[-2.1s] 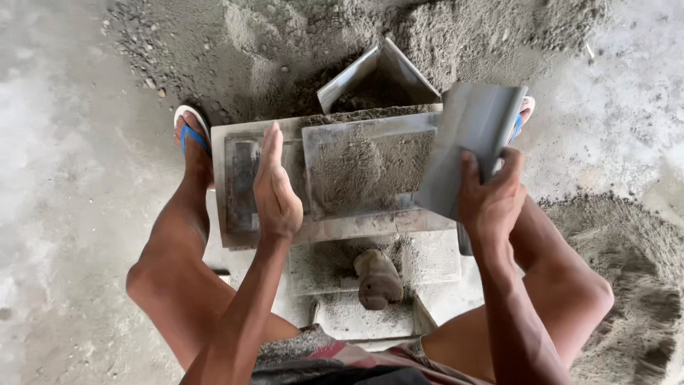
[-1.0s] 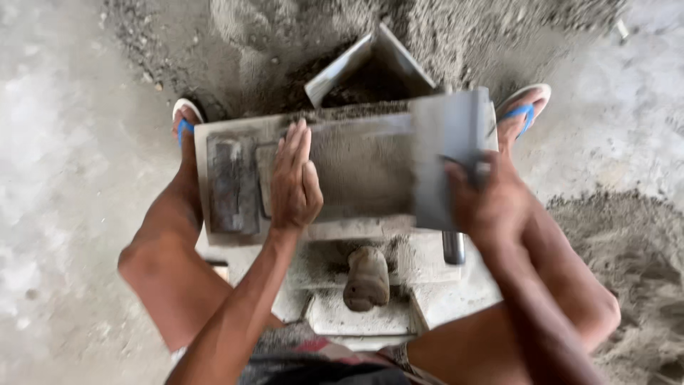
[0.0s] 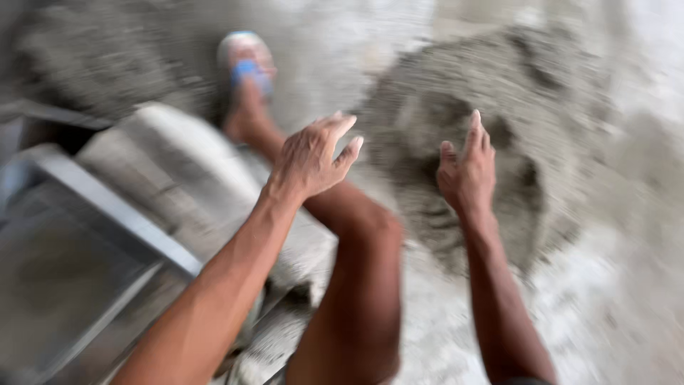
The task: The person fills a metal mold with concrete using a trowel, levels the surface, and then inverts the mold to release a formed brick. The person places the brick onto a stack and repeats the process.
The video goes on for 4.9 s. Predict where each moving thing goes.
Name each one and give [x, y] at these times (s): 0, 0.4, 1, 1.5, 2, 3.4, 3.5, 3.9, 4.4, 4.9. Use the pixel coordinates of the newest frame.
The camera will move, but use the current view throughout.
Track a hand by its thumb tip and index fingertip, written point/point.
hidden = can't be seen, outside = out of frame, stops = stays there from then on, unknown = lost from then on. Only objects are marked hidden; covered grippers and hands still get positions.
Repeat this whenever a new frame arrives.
grey flat scraper trowel: [451, 178] [470, 197] stops
dark metal mold lid: outside outside outside outside [39, 287] [12, 309] [8, 304] outside [6, 320] outside
steel pipe: [120, 212] [120, 212] [120, 212] [120, 212] [120, 231] outside outside outside outside outside
left hand: [358, 148]/[353, 127] [43, 121]/[56, 95] outside outside outside [14, 379]/outside [22, 377]/outside [19, 382]/outside outside outside
right hand: [442, 160]/[464, 128] [201, 217]/[169, 192] outside outside [132, 242]/[159, 232] outside outside outside outside outside

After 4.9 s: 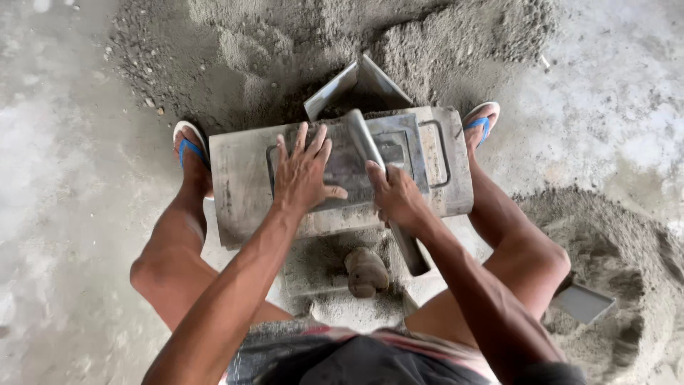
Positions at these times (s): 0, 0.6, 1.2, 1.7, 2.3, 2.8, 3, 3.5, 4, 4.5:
metal brick mold with handles: [358, 160] [358, 160] [358, 172] [356, 164] [370, 200] [362, 178] [376, 273] [371, 265] [361, 260] [361, 260]
dark metal mold lid: [356, 161] [356, 172] [360, 163] [360, 163] [368, 197] [360, 178] [375, 282] [380, 304] [380, 304] [387, 293]
steel pipe: [387, 190] [377, 210] [464, 169] [453, 167] [448, 180] stops
left hand: [351, 208]/[329, 155] [353, 208]/[327, 157] [277, 151]/[278, 161] [280, 153]/[278, 168] [281, 203]/[294, 218] [312, 124]/[297, 122] [306, 226]/[299, 234] [307, 267]/[309, 272] [322, 260]/[323, 277] [415, 327]/[397, 291]
right hand: [370, 178]/[377, 207] [362, 189]/[366, 214] [470, 165]/[469, 170] [474, 205]/[475, 220] [417, 136]/[417, 144] [448, 194]/[436, 194] [468, 259]/[456, 261] [437, 252]/[433, 259] [464, 267]/[452, 258] [456, 319]/[454, 288]

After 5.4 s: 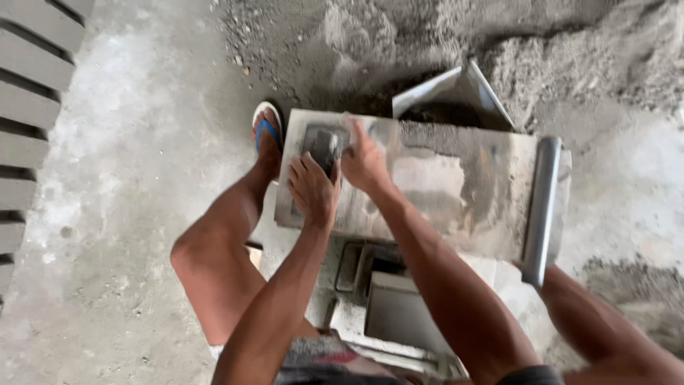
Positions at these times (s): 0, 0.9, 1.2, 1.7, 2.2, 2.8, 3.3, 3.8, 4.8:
dark metal mold lid: [321, 160] [295, 91] stops
formed concrete brick: [404, 312] [430, 292] [410, 138] hidden hidden hidden hidden hidden outside
left hand: [336, 174]/[312, 171] [372, 243]/[385, 256] [214, 89]/[290, 103] unknown
right hand: [354, 161]/[349, 131] [496, 282]/[478, 278] [562, 42]/[496, 58] unknown

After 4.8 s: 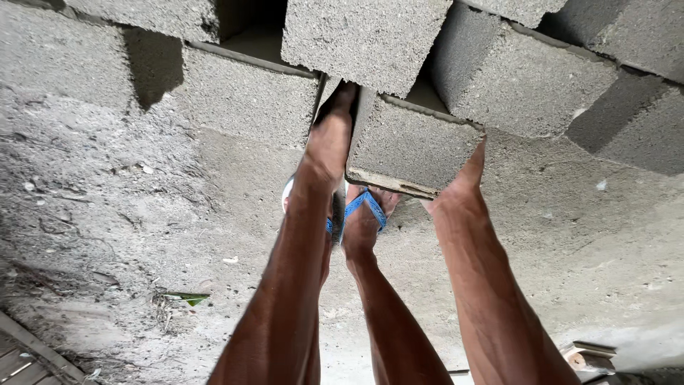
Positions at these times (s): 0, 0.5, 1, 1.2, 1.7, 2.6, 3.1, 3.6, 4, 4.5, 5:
metal brick mold with handles: [595, 303] [595, 303] [595, 303] [595, 303] [595, 303] [595, 303] [595, 303] [595, 303] [595, 303] [575, 295] [649, 323]
formed concrete brick: [411, 144] [325, 103] hidden hidden hidden hidden hidden hidden hidden hidden hidden
black rectangular base plate: hidden [357, 235] [480, 192] [635, 232] outside outside outside [681, 298] stops
left hand: [354, 102]/[359, 86] [318, 210]/[333, 191] [416, 166]/[410, 166] [591, 185]/[585, 179] outside outside outside [678, 295]/[681, 278] [649, 296]/[643, 295] [588, 264]/[575, 260] [676, 287]/[657, 288]
right hand: [418, 167]/[402, 159] [389, 201]/[379, 190] [526, 215]/[542, 203] [666, 271]/[677, 269] outside outside outside outside [680, 337]/[672, 336] [593, 326]/[586, 324] outside

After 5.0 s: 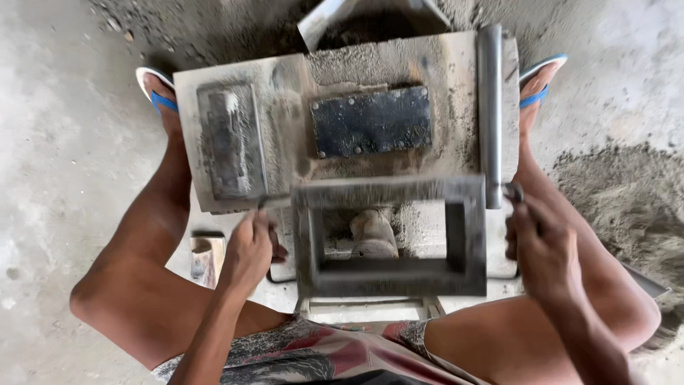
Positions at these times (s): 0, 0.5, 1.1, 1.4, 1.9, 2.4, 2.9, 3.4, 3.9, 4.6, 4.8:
metal brick mold with handles: [388, 237] [379, 106] [375, 111] stops
pale metal scoop plate: [324, 19] [324, 19] outside [280, 6] outside outside outside [374, 33] outside [289, 52] [322, 69]
pale metal scoop plate: [430, 13] [430, 13] outside outside outside outside outside [434, 130] outside [359, 97] [407, 68]
left hand: [263, 214]/[280, 230] [249, 73]/[258, 88] outside [273, 20]/[270, 27] [303, 11]/[303, 14] outside [301, 12]/outside [337, 68]/[345, 68] outside [298, 123]/[280, 92] [340, 145]/[315, 113]
right hand: [520, 213]/[503, 204] [500, 60]/[492, 80] outside outside/[436, 6] [390, 3]/[386, 21] outside outside [483, 115]/[453, 115] outside [425, 94]/[387, 82] [454, 124]/[436, 80]

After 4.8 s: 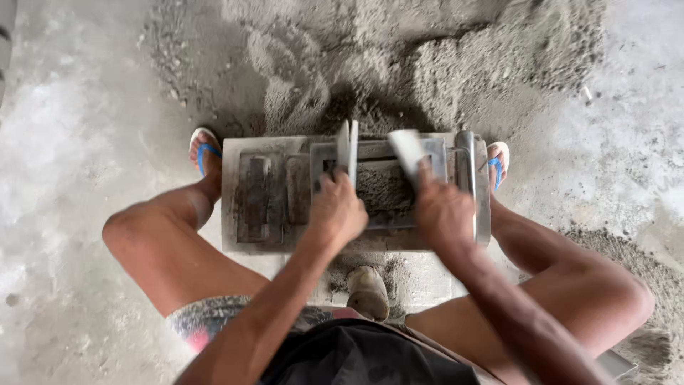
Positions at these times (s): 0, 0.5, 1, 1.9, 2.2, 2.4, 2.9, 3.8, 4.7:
steel pipe: [465, 182] [465, 182] [465, 182] [465, 182] [465, 182] [465, 182] [465, 182] [465, 182] [494, 186]
pale metal scoop plate: [348, 153] [386, 160] [357, 86] [343, 104] stops
pale metal scoop plate: [408, 156] [378, 194] [389, 98] [402, 100] stops
wooden tamper block with handle: hidden hidden hidden hidden [173, 310] [172, 304] [161, 283] [187, 134] [425, 159]
left hand: [356, 207]/[339, 181] [356, 171]/[384, 161] [341, 95]/[342, 93] [277, 150]/[279, 153] [161, 205]/[161, 206] [196, 276]/[177, 268] [186, 280]/[170, 272] [250, 136]/[222, 109] [438, 189]/[424, 156]
right hand: [441, 200]/[429, 168] [419, 197]/[407, 190] [415, 103]/[412, 99] [474, 154]/[468, 161] [251, 145]/[249, 153] [126, 233]/[145, 225] [102, 231]/[92, 234] [308, 205]/[292, 173] [493, 179]/[493, 185]

